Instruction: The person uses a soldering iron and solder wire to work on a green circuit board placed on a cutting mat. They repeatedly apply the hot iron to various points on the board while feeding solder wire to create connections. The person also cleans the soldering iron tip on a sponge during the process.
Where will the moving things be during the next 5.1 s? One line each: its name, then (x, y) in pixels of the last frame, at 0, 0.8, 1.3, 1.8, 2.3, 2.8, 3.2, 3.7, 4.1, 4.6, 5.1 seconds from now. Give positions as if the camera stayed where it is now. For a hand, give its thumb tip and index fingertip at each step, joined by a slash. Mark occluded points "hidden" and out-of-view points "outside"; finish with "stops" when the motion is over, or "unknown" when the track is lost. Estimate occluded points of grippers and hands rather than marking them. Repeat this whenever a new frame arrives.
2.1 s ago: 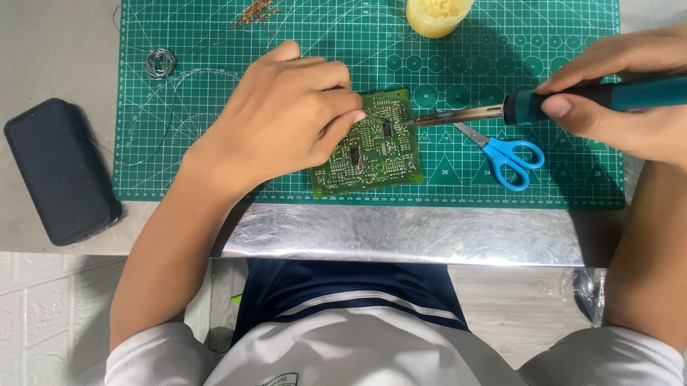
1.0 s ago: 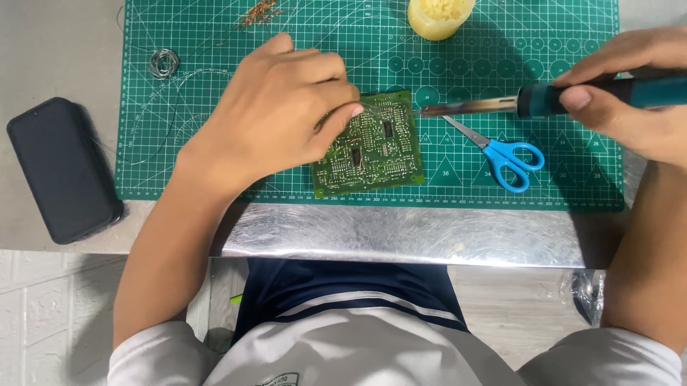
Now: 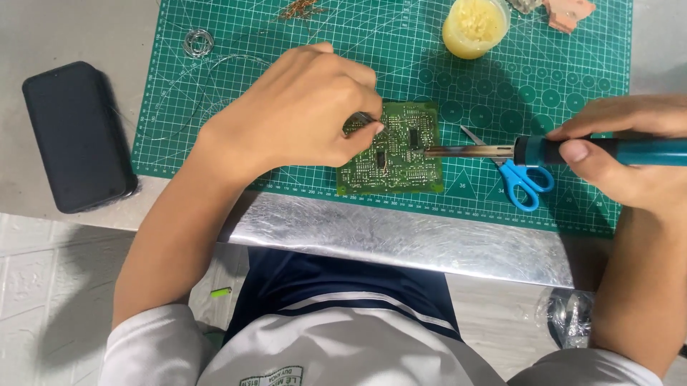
teal and black soldering iron: (534, 151) (540, 154) (547, 154) (543, 155) (544, 154) (543, 153) (544, 154) (553, 154) (553, 155) (553, 158) (552, 149)
metal tweezers: (370, 120) (374, 125) (386, 130) (387, 127) (385, 126) (380, 124) stops
left hand: (374, 124)/(364, 127) (380, 132)/(370, 132) (393, 133)/(382, 134) (393, 131)/(380, 128) (392, 128)/(377, 125) (384, 124)/(372, 124) stops
right hand: (560, 146)/(556, 132) (568, 147)/(561, 136) (580, 140)/(571, 135) (573, 142)/(567, 136) (572, 142)/(566, 136) (572, 139)/(565, 135) (572, 137)/(568, 137) (588, 138)/(581, 138) (584, 142)/(579, 139) (585, 142)/(578, 138) (578, 136)/(570, 133)

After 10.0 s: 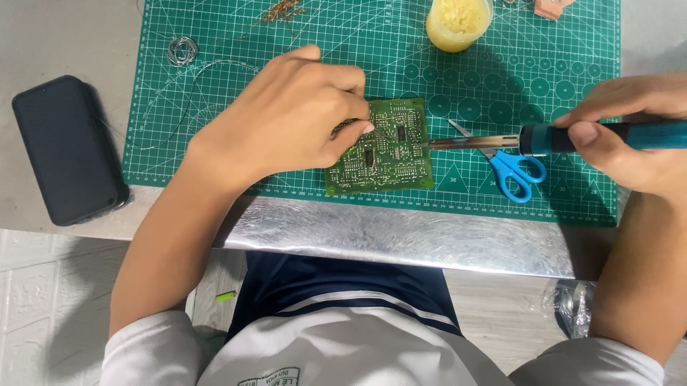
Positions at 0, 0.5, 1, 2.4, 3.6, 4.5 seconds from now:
teal and black soldering iron: (539, 139) (536, 141) (537, 143) (543, 139) outside (583, 21)
metal tweezers: (363, 122) (364, 122) (364, 123) (364, 122) hidden (228, 32)
left hand: (366, 125)/(352, 123) (368, 124)/(354, 125) (366, 123)/(350, 126) (366, 124)/(358, 122) outside (231, 39)/(244, 43)
right hand: (568, 130)/(563, 119) (563, 128)/(560, 122) (563, 131)/(560, 124) (570, 126)/(567, 124) outside outside/(619, 12)

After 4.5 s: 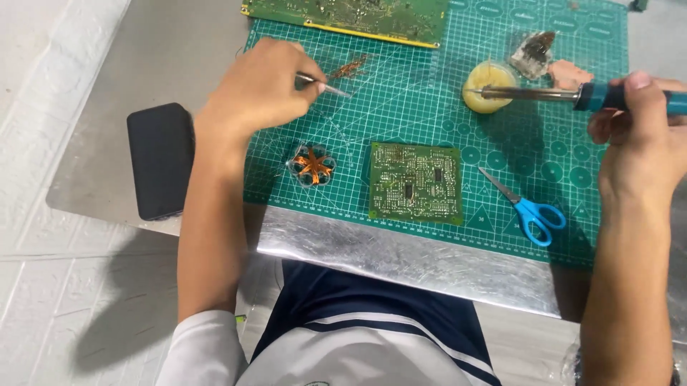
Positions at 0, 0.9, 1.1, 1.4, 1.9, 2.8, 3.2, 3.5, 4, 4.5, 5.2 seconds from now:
teal and black soldering iron: (596, 98) (584, 116) (583, 117) (581, 118) (573, 121) (586, 154) (584, 154) (583, 154) (579, 156) (568, 165) (561, 168)
metal tweezers: (316, 83) (329, 84) (329, 80) (322, 78) (347, 83) (430, 170) (436, 170) (436, 169) (435, 168) (440, 169) hidden
left hand: (318, 88)/(325, 91) (329, 86)/(333, 89) (329, 79)/(331, 89) (323, 80)/(325, 85) (354, 82)/(351, 89) (428, 167)/(422, 171) (430, 158)/(422, 168) (431, 155)/(421, 167) (429, 155)/(418, 168) (435, 157)/(416, 168) (455, 175)/(431, 196)
right hand: (637, 79)/(625, 93) (626, 96)/(617, 101) (623, 98)/(614, 103) (624, 98)/(613, 101) (611, 99)/(602, 105) (628, 123)/(615, 129) (627, 124)/(610, 132) (629, 122)/(615, 130) (619, 125)/(613, 129) (601, 135)/(590, 141) (591, 139)/(585, 143)

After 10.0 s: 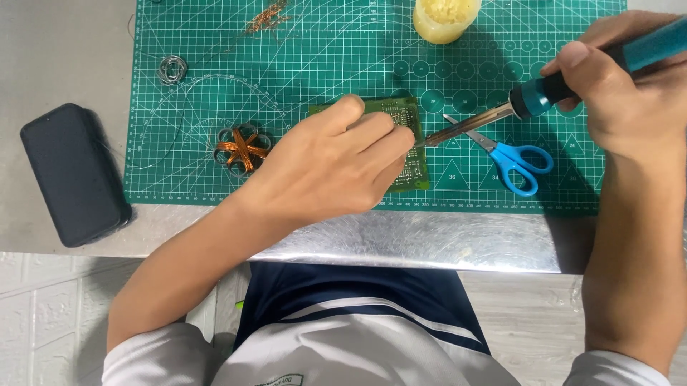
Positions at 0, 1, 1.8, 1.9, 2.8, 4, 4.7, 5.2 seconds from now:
teal and black soldering iron: (532, 98) (538, 96) (541, 94) (540, 94) (547, 93) (557, 89) (556, 90) (552, 93)
left hand: (398, 132)/(374, 162) (399, 134)/(373, 163) (396, 133)/(372, 166) (395, 133)/(371, 166) (349, 132)/(347, 140) (342, 124)/(320, 156) (336, 118)/(319, 155) (331, 113)/(315, 156)
right hand: (566, 48)/(562, 59) (573, 45)/(569, 55) (576, 41)/(571, 50) (577, 43)/(573, 50) (585, 46)/(575, 53) (598, 41)/(584, 54) (598, 42)/(583, 53) (593, 48)/(577, 60)

